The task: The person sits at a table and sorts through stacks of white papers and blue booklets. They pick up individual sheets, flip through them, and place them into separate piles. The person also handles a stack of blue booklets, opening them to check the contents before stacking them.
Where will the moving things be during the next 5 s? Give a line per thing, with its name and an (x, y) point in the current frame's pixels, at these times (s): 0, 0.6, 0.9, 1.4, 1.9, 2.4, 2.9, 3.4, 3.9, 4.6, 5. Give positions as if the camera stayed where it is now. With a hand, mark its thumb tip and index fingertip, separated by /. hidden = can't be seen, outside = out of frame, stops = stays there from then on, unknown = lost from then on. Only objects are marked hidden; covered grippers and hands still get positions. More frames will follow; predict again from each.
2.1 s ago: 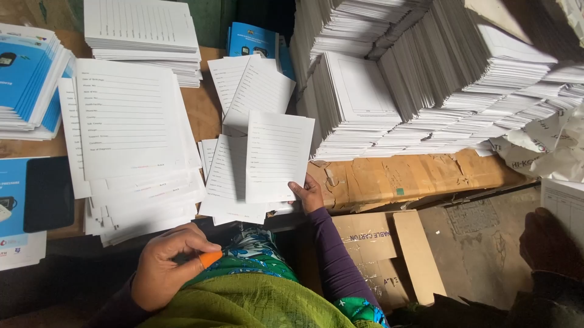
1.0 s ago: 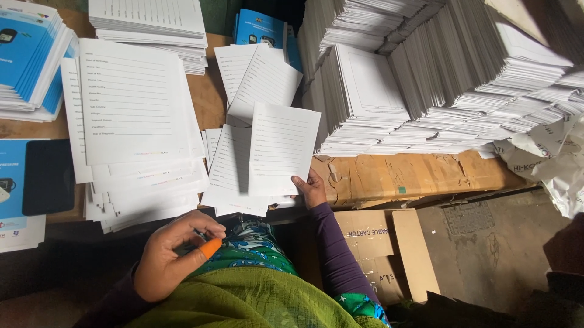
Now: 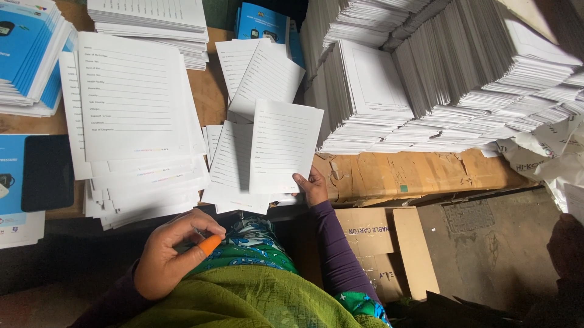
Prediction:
white booklet section with lined form page: (285, 147) (285, 146) (288, 146) (299, 141) (296, 145) (318, 166) (337, 174) (343, 172) (304, 182) (292, 190) (292, 190)
white booklet section with lined form page and blue inner page: (233, 168) (233, 168) (233, 168) (233, 168) (233, 168) (251, 164) (262, 164) (275, 165) (265, 167) (261, 158) (263, 157)
left hand: (213, 242)/(222, 237) (223, 240)/(232, 234) (186, 217)/(185, 211) (227, 219)/(226, 215) (252, 223)/(257, 193) (271, 205)/(260, 191) (270, 208)/(262, 190) (252, 180)/(249, 174) (226, 181)/(233, 171) (228, 180)/(241, 172) (232, 180)/(244, 174)
right hand: (294, 177)/(297, 162) (295, 176)/(298, 162) (297, 176)/(301, 162) (300, 170)/(305, 162) (302, 173)/(307, 165) (315, 194)/(320, 187) (331, 201)/(336, 196) (336, 200)/(340, 196) (310, 209)/(314, 204) (302, 215)/(304, 210) (304, 217)/(305, 210)

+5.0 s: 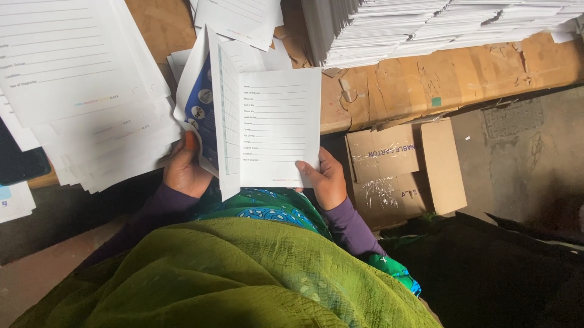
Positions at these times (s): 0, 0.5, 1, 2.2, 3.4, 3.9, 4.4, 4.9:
white booklet section with lined form page: (279, 128) (302, 117) (301, 114) (321, 101) (239, 105) (242, 113) (246, 116) (253, 119)
white booklet section with lined form page and blue inner page: (203, 102) (227, 115) (209, 105) (205, 96) (188, 90) stops
left hand: (192, 130)/(207, 120) (200, 129)/(206, 114) (203, 119)/(199, 114) (191, 115)/(185, 109) (259, 151)/(244, 133) (257, 155)/(248, 133) (248, 157)/(250, 136) (231, 142)/(234, 133)
right hand: (296, 161)/(299, 151) (311, 148)/(326, 124) (320, 149)/(339, 117) (336, 135)/(344, 128) (282, 125)/(279, 116) (275, 131)/(258, 133) (282, 143)/(276, 153) (268, 145)/(267, 147)

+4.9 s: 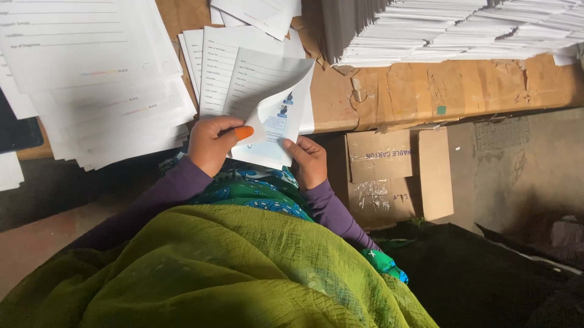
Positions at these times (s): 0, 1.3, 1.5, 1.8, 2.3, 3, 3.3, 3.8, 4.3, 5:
white booklet section with lined form page: (267, 108) (261, 113) (260, 114) (264, 109) (250, 107) (250, 103) (247, 102) (249, 106) (262, 117) (278, 118)
folded white insert with printed table: outside outside outside outside outside outside outside (408, 81) (318, 164) (286, 166)
left hand: (242, 130)/(245, 120) (241, 129)/(243, 123) (263, 176)/(265, 131) (227, 119)/(242, 118) (217, 123)/(225, 134) (213, 111)/(226, 124) (212, 115)/(224, 130) (219, 120)/(223, 111) (240, 150)/(279, 142) (243, 158)/(266, 150)
right hand: (281, 136)/(279, 138) (274, 145)/(284, 144) (264, 147)/(278, 144) (269, 143)/(285, 145) (321, 111)/(327, 93) outside outside/(465, 8) (499, 68)/(523, 68) (316, 135)/(324, 117) (302, 161)/(312, 141)

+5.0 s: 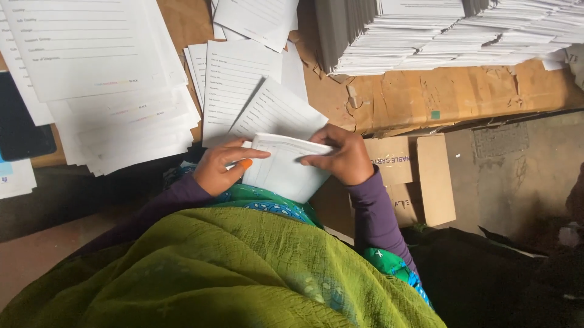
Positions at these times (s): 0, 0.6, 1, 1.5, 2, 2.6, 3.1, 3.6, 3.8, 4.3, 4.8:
white booklet section with lined form page: (276, 123) (282, 104) (266, 102) (260, 91) (217, 89) (196, 76) (269, 119) (245, 115) (244, 120) (57, 8) (65, 5)
folded white insert with printed table: (285, 167) (299, 154) (305, 166) (346, 115) (296, 101) (282, 105) hidden hidden hidden hidden hidden
left hand: (244, 161)/(265, 153) (248, 154)/(268, 156) (231, 152)/(249, 155) (234, 145)/(240, 120) (199, 138)/(190, 109) (198, 144)/(195, 120) (216, 144)/(201, 132) (196, 159)/(164, 102) (179, 152)/(157, 101) (18, 46)/(24, 5) (49, 46)/outside
right hand: (300, 163)/(309, 144) (310, 154)/(305, 152) (327, 172)/(318, 154) (339, 141)/(364, 125) (304, 112)/(320, 86) (293, 119)/(308, 92) (289, 135)/(304, 101) (272, 138)/(284, 97) (269, 144)/(279, 101) (376, 24)/(380, 5) (417, 3)/(464, 4)

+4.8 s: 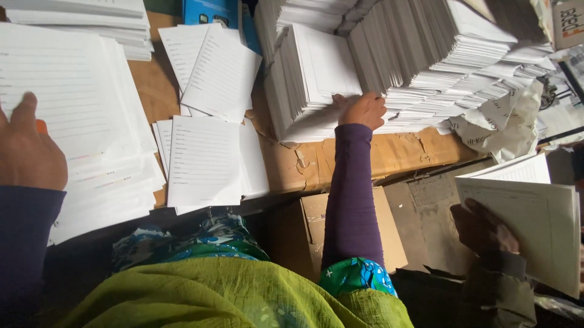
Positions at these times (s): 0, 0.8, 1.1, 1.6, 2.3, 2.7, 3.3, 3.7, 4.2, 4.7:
white booklet section with lined form page: (50, 96) (47, 108) (47, 108) (47, 108) (47, 108) (47, 108) (47, 108) (47, 108) (47, 108) hidden
white booklet section with lined form page and blue inner page: (206, 162) (206, 162) (206, 162) (206, 162) (206, 162) (208, 157) (213, 165) (178, 141) (238, 180) (90, 100)
folded white insert with printed table: (327, 64) (212, 185) (211, 197) (232, 205) (231, 180) (316, 153) (305, 158) (259, 174) hidden hidden
left hand: (32, 129)/(29, 90) (212, 173)/(223, 144) (177, 181)/(183, 171) (172, 201)/(187, 196) (183, 184)/(187, 178) (236, 201)/(214, 180) (177, 172)/(179, 161) (156, 171)/(180, 163) (190, 183)/(194, 177) (48, 126)/(27, 102)
right hand: (336, 98)/(367, 99) (279, 159)/(292, 152) (271, 174)/(278, 146) (257, 186)/(253, 180) (254, 197)/(255, 186) (310, 195)/(315, 191) (299, 197)/(303, 189) (260, 211)/(264, 197) (255, 215)/(259, 197) (269, 163)/(271, 143)

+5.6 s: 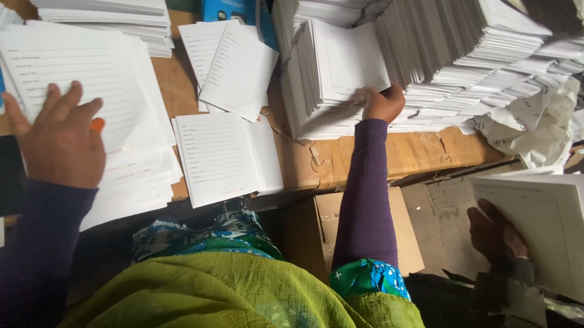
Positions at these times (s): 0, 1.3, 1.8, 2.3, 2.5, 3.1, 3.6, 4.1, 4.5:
white booklet section with lined form page and blue inner page: (73, 91) (120, 112) stops
folded white insert with printed table: (349, 59) (246, 168) (245, 169) (248, 169) (256, 165) (282, 200) (267, 170) (328, 158) (331, 158)
left hand: (93, 125)/(99, 106) (247, 205)/(238, 185) (246, 204)/(237, 190) (238, 194)/(235, 176) (226, 171)/(205, 135) (235, 195)/(253, 191) (233, 185)/(234, 174) (251, 183)/(231, 170) (252, 178)/(233, 177)
right hand: (363, 86)/(381, 83) (264, 182)/(264, 173) (271, 185)/(257, 181) (255, 194)/(263, 181) (269, 194)/(277, 183) (297, 202)/(289, 184) (291, 195)/(297, 188) (326, 187)/(338, 178) (329, 188)/(340, 180)

